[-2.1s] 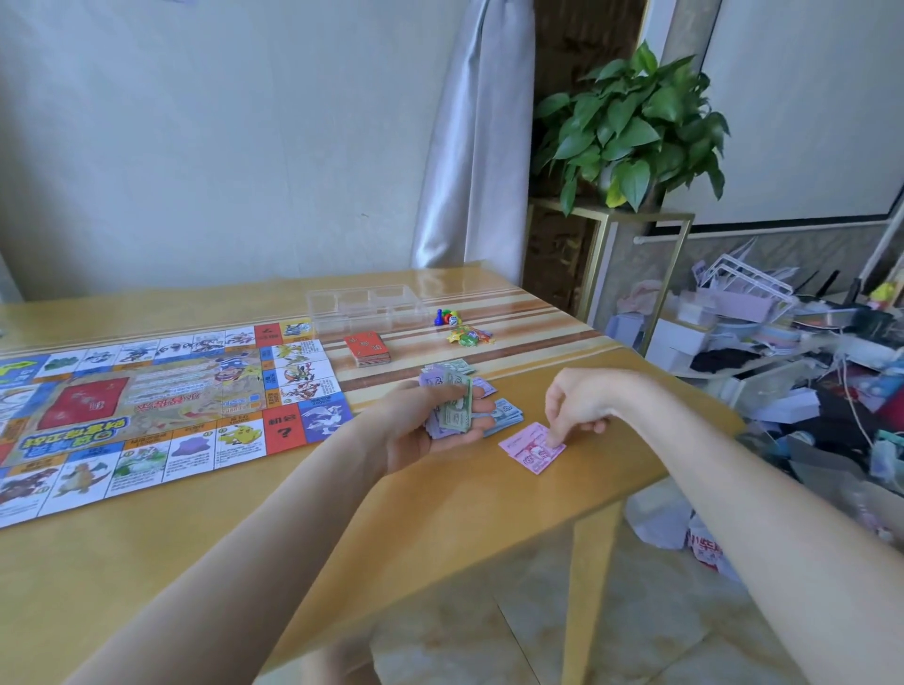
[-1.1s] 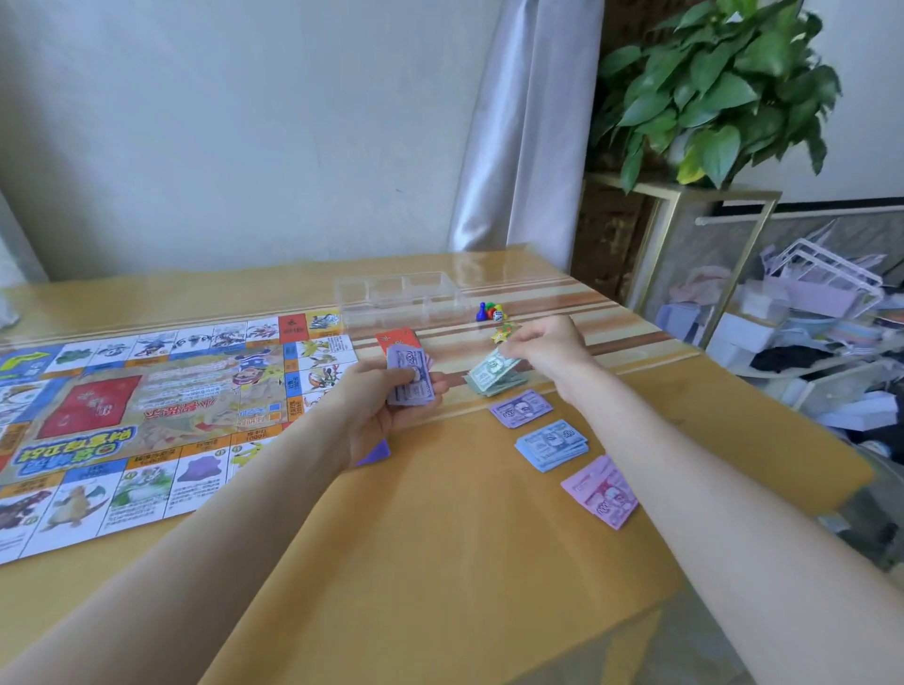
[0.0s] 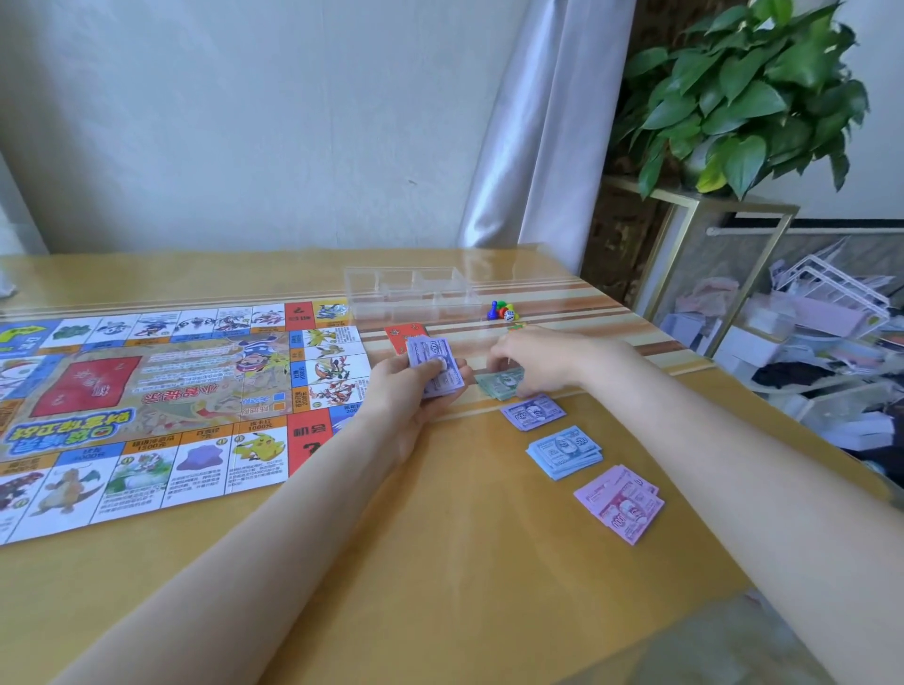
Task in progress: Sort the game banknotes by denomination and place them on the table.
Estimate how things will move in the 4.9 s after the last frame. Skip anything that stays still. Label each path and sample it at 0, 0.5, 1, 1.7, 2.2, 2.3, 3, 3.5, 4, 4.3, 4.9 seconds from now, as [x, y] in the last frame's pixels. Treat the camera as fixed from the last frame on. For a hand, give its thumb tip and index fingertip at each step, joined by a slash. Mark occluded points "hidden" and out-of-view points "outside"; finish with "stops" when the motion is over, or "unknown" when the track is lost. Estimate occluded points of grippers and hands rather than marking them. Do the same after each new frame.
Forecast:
stack of mixed game banknotes: [435, 366] [436, 366] [447, 363] [485, 360] [476, 367] [471, 368] [445, 365] [459, 366] [481, 392] [488, 387] [486, 384]
green game banknote: [500, 381] [498, 378] [518, 379] stops
purple game banknotes: hidden hidden hidden [512, 364] [507, 367] [501, 369] [482, 376] [519, 378] [538, 410] stops
green game banknote: hidden hidden hidden hidden hidden hidden hidden [473, 371] [488, 397] [496, 392] [491, 390]
left hand: [442, 364]/[449, 352] [442, 362]/[445, 351] [457, 361]/[463, 351] [491, 353]/[507, 341] [480, 364]/[493, 351] [478, 366]/[491, 351] [459, 370]/[464, 347] [476, 375]/[477, 348] [498, 406]/[491, 381] [505, 401]/[496, 375] [501, 398]/[494, 368]
right hand: [519, 388]/[487, 370] [510, 395]/[476, 369] [492, 339]/[488, 321] [491, 363]/[493, 343] [503, 353]/[504, 335] [501, 357]/[499, 340] [484, 355]/[479, 341] [529, 370]/[530, 350] [548, 408]/[563, 391] [552, 403]/[557, 382] [541, 410]/[542, 383]

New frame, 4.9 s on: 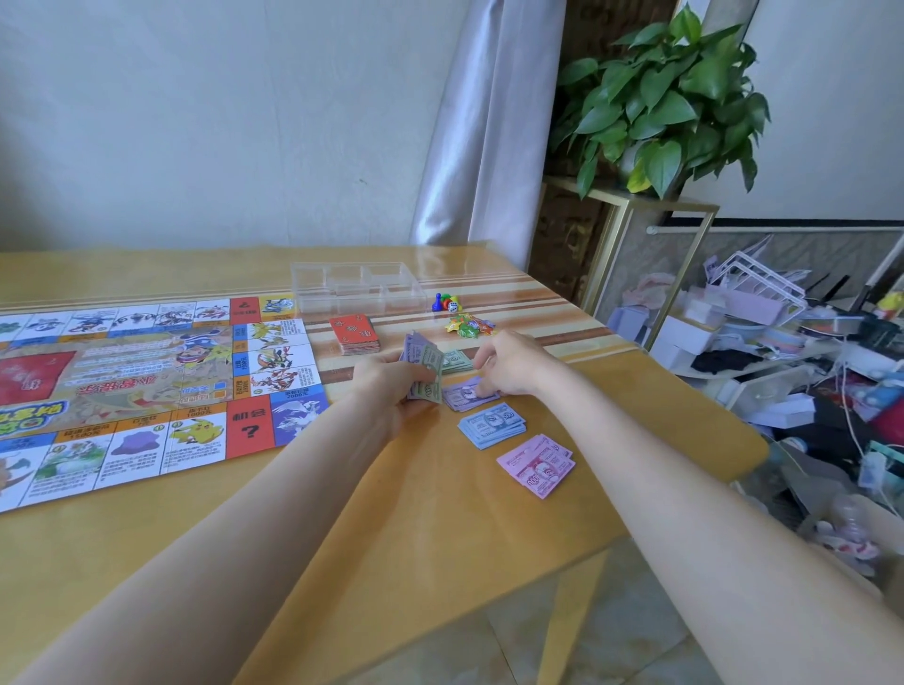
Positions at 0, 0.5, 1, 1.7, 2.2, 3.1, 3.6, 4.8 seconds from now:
stack of mixed game banknotes: [422, 367] [411, 368] [385, 346] [396, 352] [416, 357] [403, 357] [396, 343] [353, 364]
green game banknote: [427, 373] [421, 372] [442, 329] [450, 361] hidden hidden hidden hidden
purple game banknotes: hidden hidden [388, 348] [399, 353] [423, 360] [420, 365] [420, 356] [393, 393]
left hand: [435, 380]/[430, 353] [430, 379]/[432, 362] [386, 338]/[400, 334] [401, 346]/[414, 340] [411, 349]/[436, 341] [414, 360]/[417, 342] [406, 351]/[407, 331] [360, 364]/[364, 358]
right hand: [474, 390]/[478, 366] [463, 337]/[468, 344] [459, 329]/[461, 324] [452, 334]/[465, 339] [427, 358]/[435, 347] [426, 353]/[418, 333] [429, 346]/[418, 329] [433, 387]/[396, 371]

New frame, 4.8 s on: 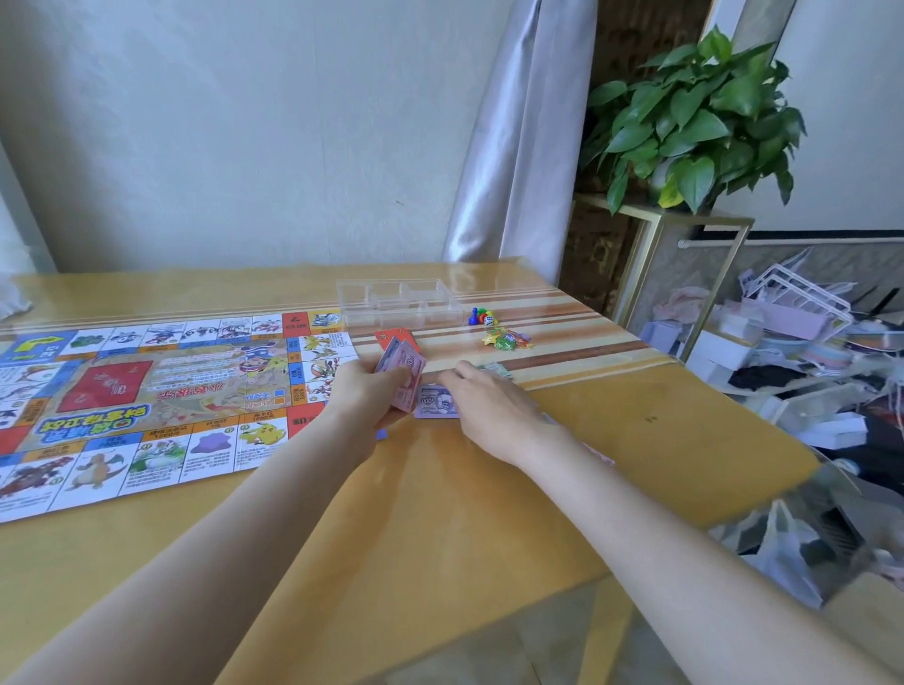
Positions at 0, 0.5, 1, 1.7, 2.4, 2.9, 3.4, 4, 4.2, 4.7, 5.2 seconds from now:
stack of mixed game banknotes: [401, 373] [441, 374] [466, 384] [471, 387] [476, 375] [470, 370] [503, 388] [503, 390] [499, 386] [479, 362] [424, 329]
purple game banknotes: [436, 401] [512, 378] [511, 406] hidden hidden hidden hidden hidden hidden [514, 403] [514, 403]
pink game banknotes: [405, 377] [446, 377] [471, 388] [490, 401] [495, 402] [522, 404] [596, 472] [581, 473] [571, 470] stops
green game banknote: hidden hidden hidden hidden hidden [482, 381] [514, 403] [514, 407] [510, 401] [497, 395] [501, 339]
left hand: [408, 373]/[412, 368] [449, 380]/[452, 368] [477, 386]/[480, 381] [481, 399]/[490, 383] [481, 382]/[494, 365] [476, 378]/[482, 357] [507, 403]/[517, 382] [508, 404]/[516, 383] [503, 399]/[514, 379] [492, 378]/[501, 363] [429, 336]/[429, 323]
right hand: [475, 396]/[439, 380] [517, 373]/[511, 368] [513, 396]/[502, 383] [495, 388]/[496, 378] [499, 385]/[492, 362] [528, 391]/[517, 380] [597, 462]/[599, 454] [578, 472]/[569, 445] [569, 465]/[566, 446] [489, 374]/[495, 352] [511, 334]/[515, 323]

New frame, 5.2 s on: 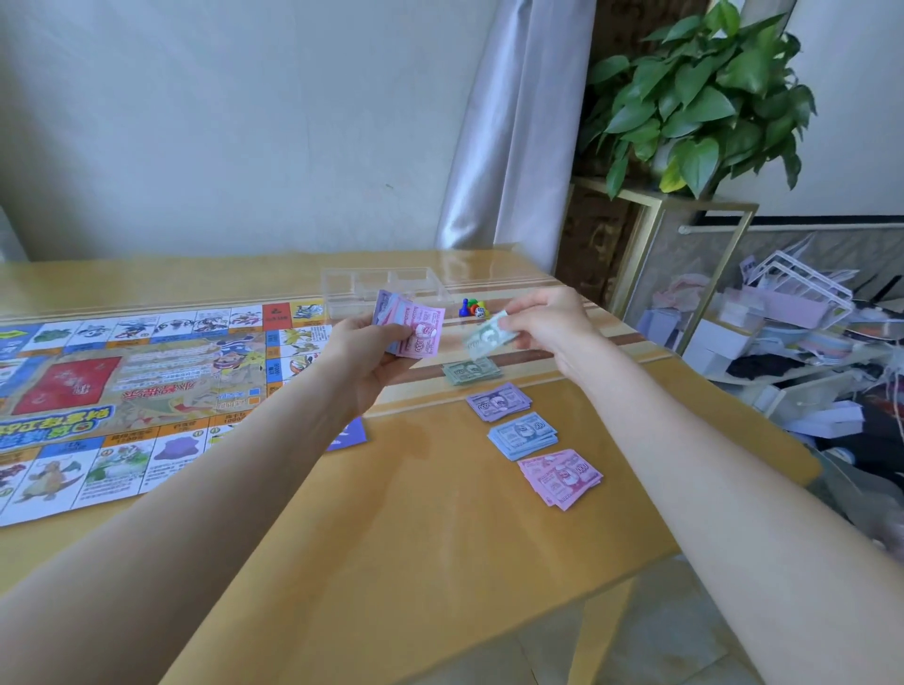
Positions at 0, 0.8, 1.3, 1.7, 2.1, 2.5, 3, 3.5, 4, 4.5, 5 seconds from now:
stack of mixed game banknotes: [408, 325] [424, 346] [460, 368] [470, 373] [487, 386] [478, 393] [482, 397] [481, 398] [479, 396] [477, 376] [467, 365]
green game banknote: [490, 335] [480, 369] hidden hidden hidden hidden hidden hidden hidden hidden hidden
pink game banknotes: [418, 331] [442, 362] [491, 391] [495, 398] [516, 423] [570, 469] [563, 476] stops
blue game banknote: hidden hidden hidden hidden [498, 390] [487, 402] [490, 406] [488, 407] [488, 404] [500, 398] [506, 402]
left hand: [412, 333]/[413, 318] [433, 356]/[444, 341] [471, 383]/[478, 361] [482, 393]/[490, 371] [502, 415]/[508, 389] [489, 410]/[492, 386] [490, 414]/[495, 392] [488, 416]/[492, 395] [491, 413]/[490, 389] [490, 396]/[499, 375] [472, 373]/[478, 360]
right hand: [501, 329]/[505, 318] [445, 350]/[446, 339] [491, 378]/[480, 358] [492, 378]/[490, 367] [523, 411]/[508, 384] [577, 461]/[570, 448] [571, 504]/[538, 460] [567, 499]/[533, 461] [507, 392]/[512, 379] [504, 392]/[508, 379] [514, 396]/[511, 372]

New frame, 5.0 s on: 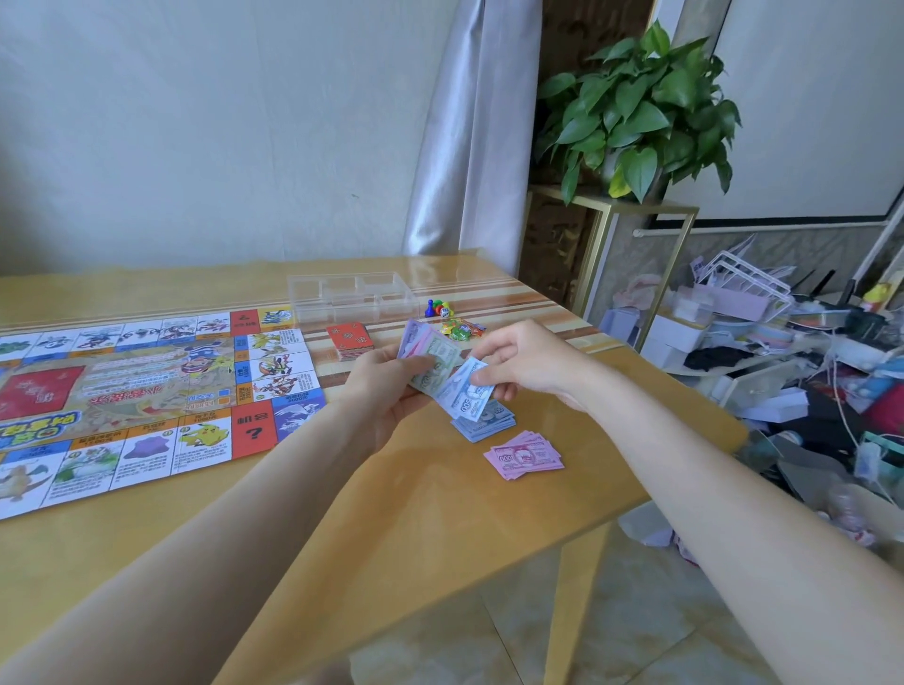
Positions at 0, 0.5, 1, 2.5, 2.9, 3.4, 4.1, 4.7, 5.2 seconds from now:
stack of mixed game banknotes: [428, 356] [426, 387] [426, 382] [386, 349] [411, 361] [400, 367] [398, 353] [411, 356] [412, 359]
blue game banknote: [466, 388] [487, 418] stops
green game banknote: [436, 364] [434, 394] [433, 389] hidden hidden [440, 359] stops
pink game banknotes: hidden hidden hidden [398, 360] [438, 386] [468, 347] [444, 363] [431, 367] [433, 375]
purple game banknote: hidden hidden hidden hidden [420, 372] [413, 380] [442, 370] [424, 371] [419, 374]
left hand: [434, 363]/[439, 351] [434, 394]/[432, 387] [434, 390]/[432, 380] [396, 355]/[404, 344] [415, 368]/[427, 354] [407, 382]/[408, 352] [396, 356]/[407, 344] [407, 353]/[425, 348] [413, 366]/[429, 350]
right hand: [472, 382]/[471, 361] [481, 409]/[509, 400] [478, 357]/[501, 365] [401, 352]/[406, 346] [442, 379]/[439, 360] [479, 343]/[488, 322] [448, 357]/[449, 334] [431, 362]/[432, 342] [418, 366]/[430, 354]

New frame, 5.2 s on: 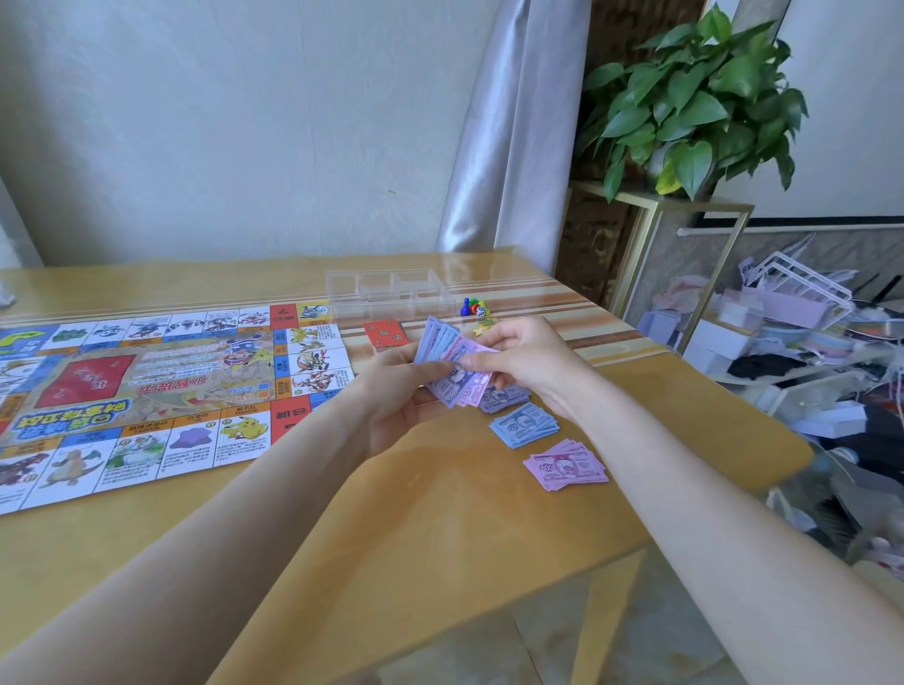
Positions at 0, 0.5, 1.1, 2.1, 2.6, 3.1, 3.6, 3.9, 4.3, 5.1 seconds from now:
stack of mixed game banknotes: [451, 360] [446, 349] [420, 359] [450, 355] [454, 354] [410, 355] [392, 368] [415, 360] [495, 399] [519, 415]
pink game banknotes: [472, 377] [464, 350] [430, 363] [472, 372] [483, 365] [429, 379] [423, 404] [474, 377] [558, 461] [568, 469]
purple game banknote: [458, 376] [463, 368] [496, 394] [503, 399] [503, 399] [503, 399] [503, 399] [503, 399] hidden hidden
left hand: [452, 367]/[468, 351] [455, 367]/[463, 350] [423, 366]/[433, 355] [460, 376]/[468, 353] [466, 368]/[482, 360] [414, 369]/[427, 364] [395, 379]/[403, 371] [415, 369]/[427, 365] [493, 418]/[502, 406] [517, 430]/[527, 415]
right hand: [457, 368]/[470, 355] [467, 363]/[482, 349] [508, 383]/[509, 369] [480, 364]/[476, 350] [489, 356]/[495, 354] [456, 374]/[458, 378] [437, 395]/[422, 387] [484, 373]/[479, 361] [573, 460]/[568, 447] [573, 471]/[562, 452]

